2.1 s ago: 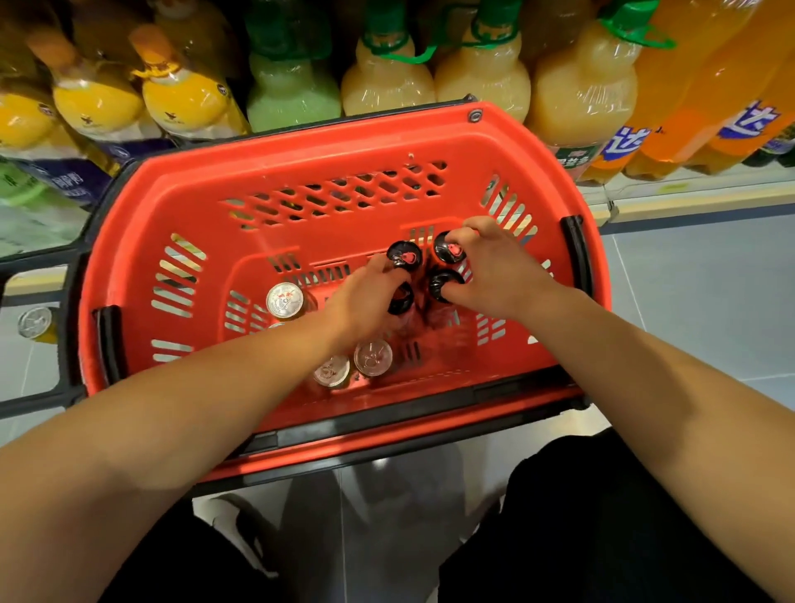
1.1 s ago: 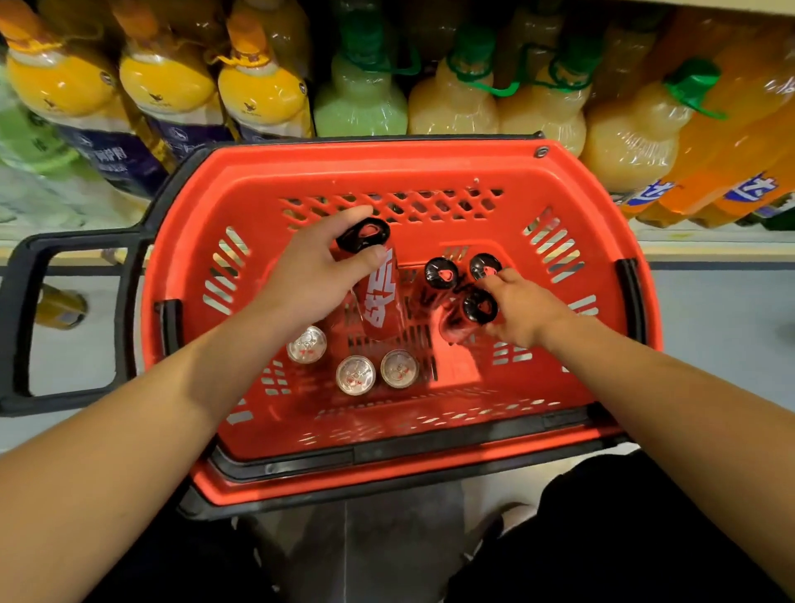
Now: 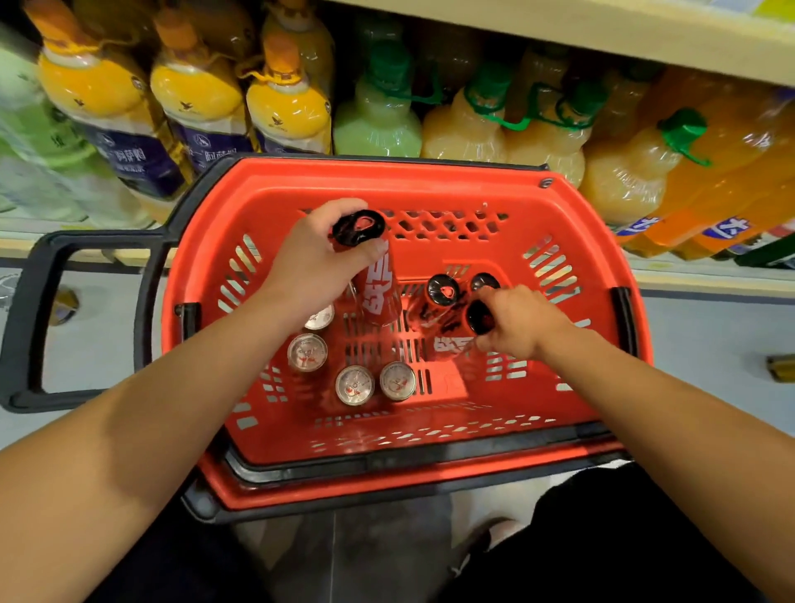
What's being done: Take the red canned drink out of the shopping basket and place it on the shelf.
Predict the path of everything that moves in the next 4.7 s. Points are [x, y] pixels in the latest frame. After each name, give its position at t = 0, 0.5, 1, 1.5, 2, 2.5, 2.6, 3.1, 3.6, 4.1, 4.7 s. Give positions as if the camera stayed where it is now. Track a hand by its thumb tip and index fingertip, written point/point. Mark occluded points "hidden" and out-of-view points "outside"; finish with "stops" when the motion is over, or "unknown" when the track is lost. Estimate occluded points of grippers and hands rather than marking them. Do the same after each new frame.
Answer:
red can with black top: [370, 267] [335, 245] [197, 75] outside outside outside outside outside outside hidden outside
red can with black top: [465, 327] [440, 260] outside hidden outside outside outside outside outside stops
left hand: [381, 243]/[370, 208] [342, 205]/[322, 163] outside outside outside outside outside outside outside unknown
right hand: [478, 343]/[480, 305] [457, 238]/[469, 198] outside unknown

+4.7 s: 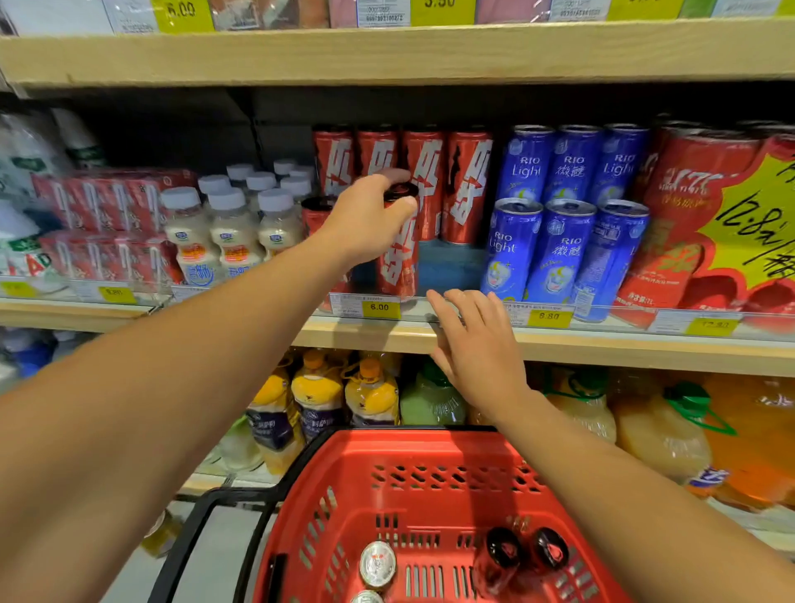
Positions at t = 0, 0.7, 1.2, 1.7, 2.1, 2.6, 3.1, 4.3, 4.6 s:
red can with black top: [397, 246] [392, 257] [374, 254] stops
red can with black top: [497, 561] [497, 561] [497, 561] [497, 561] [497, 561] [497, 561] [502, 555] [455, 529] [452, 523]
left hand: [410, 195]/[406, 168] [411, 237]/[404, 189] [385, 233]/[391, 185] [385, 228]/[390, 186] [387, 247]/[384, 192] [431, 452]/[428, 399] [503, 571]/[501, 509] [450, 525]/[455, 469] [451, 509]/[452, 460]
right hand: [438, 349]/[438, 294] [436, 349]/[438, 293] [435, 348]/[437, 293] [435, 349]/[436, 295] [439, 350]/[437, 295] [471, 468]/[470, 415] [548, 582]/[552, 521] [539, 568]/[545, 538] [541, 582]/[549, 548]

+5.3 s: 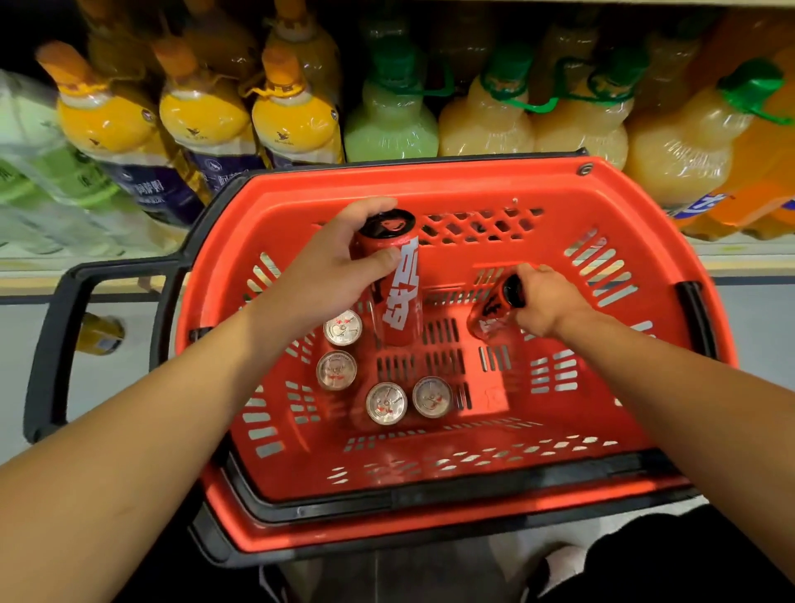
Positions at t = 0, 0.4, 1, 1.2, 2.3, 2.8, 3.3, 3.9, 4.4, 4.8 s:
red can with black top: [394, 276] [371, 261] [273, 119] outside outside outside outside hidden outside outside
red can with black top: [499, 306] [501, 277] [490, 72] outside outside outside outside outside outside outside
left hand: [396, 255]/[397, 205] [371, 231]/[369, 175] [247, 24]/outside outside outside outside outside unknown
right hand: [511, 315]/[513, 281] [499, 292]/[510, 237] [517, 8]/outside outside outside outside outside outside outside outside

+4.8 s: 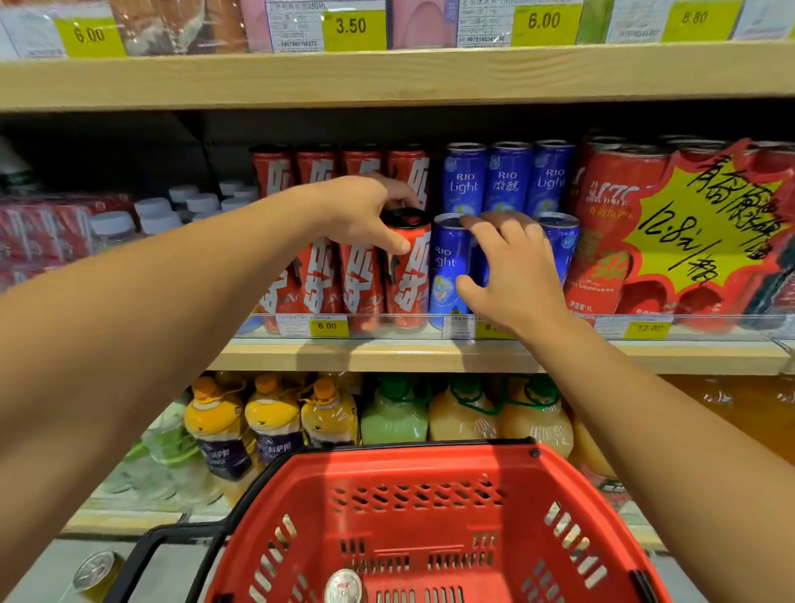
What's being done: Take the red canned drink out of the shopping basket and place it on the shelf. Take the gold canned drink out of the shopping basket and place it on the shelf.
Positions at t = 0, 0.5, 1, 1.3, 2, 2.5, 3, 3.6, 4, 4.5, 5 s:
gold can with silver top: outside outside outside outside outside outside outside [378, 578] [359, 557] [346, 528] [250, 536]
gold can with silver top: outside outside outside outside outside outside outside outside outside outside [409, 565]
left hand: [411, 246]/[419, 203] [421, 240]/[424, 200] [422, 234]/[425, 200] [419, 233]/[418, 185] [376, 516]/[379, 473] outside outside outside/[378, 535] [370, 567]/[370, 515] [357, 534]/[348, 480] [255, 534]/[251, 478]
right hand: [462, 278]/[471, 221] [460, 277]/[471, 221] [461, 277]/[470, 221] [462, 275]/[472, 217] [421, 570]/[420, 503] outside/[444, 571] outside/[450, 566] outside/[445, 578] outside outside [412, 599]/[414, 524]

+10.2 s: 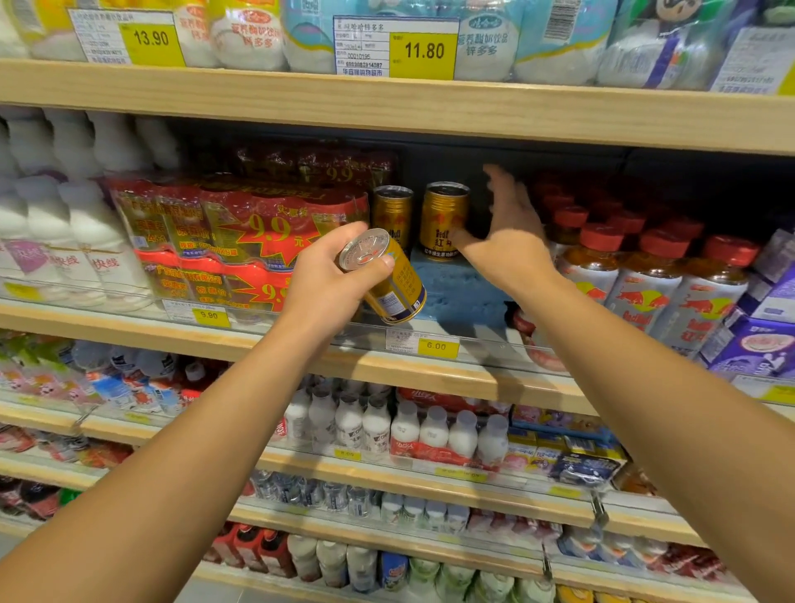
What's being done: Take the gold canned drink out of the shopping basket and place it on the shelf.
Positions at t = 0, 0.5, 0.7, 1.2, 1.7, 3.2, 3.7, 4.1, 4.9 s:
gold can with silver top: [383, 276] [472, 237] [499, 219] [500, 232] [497, 229] [496, 229] [498, 230] [504, 228] hidden
left hand: [389, 256]/[374, 225] [498, 223]/[477, 185] [519, 207]/[508, 157] [531, 219]/[524, 184] [516, 228]/[511, 191] [511, 216]/[516, 188] [516, 218]/[515, 187] [496, 260]/[488, 214] outside
right hand: [452, 231]/[486, 165] [567, 257]/[600, 250] [568, 258]/[591, 247] [571, 257]/[589, 238] [573, 257]/[598, 251] [570, 255]/[599, 266] [568, 257]/[588, 259] [564, 300]/[590, 244] outside

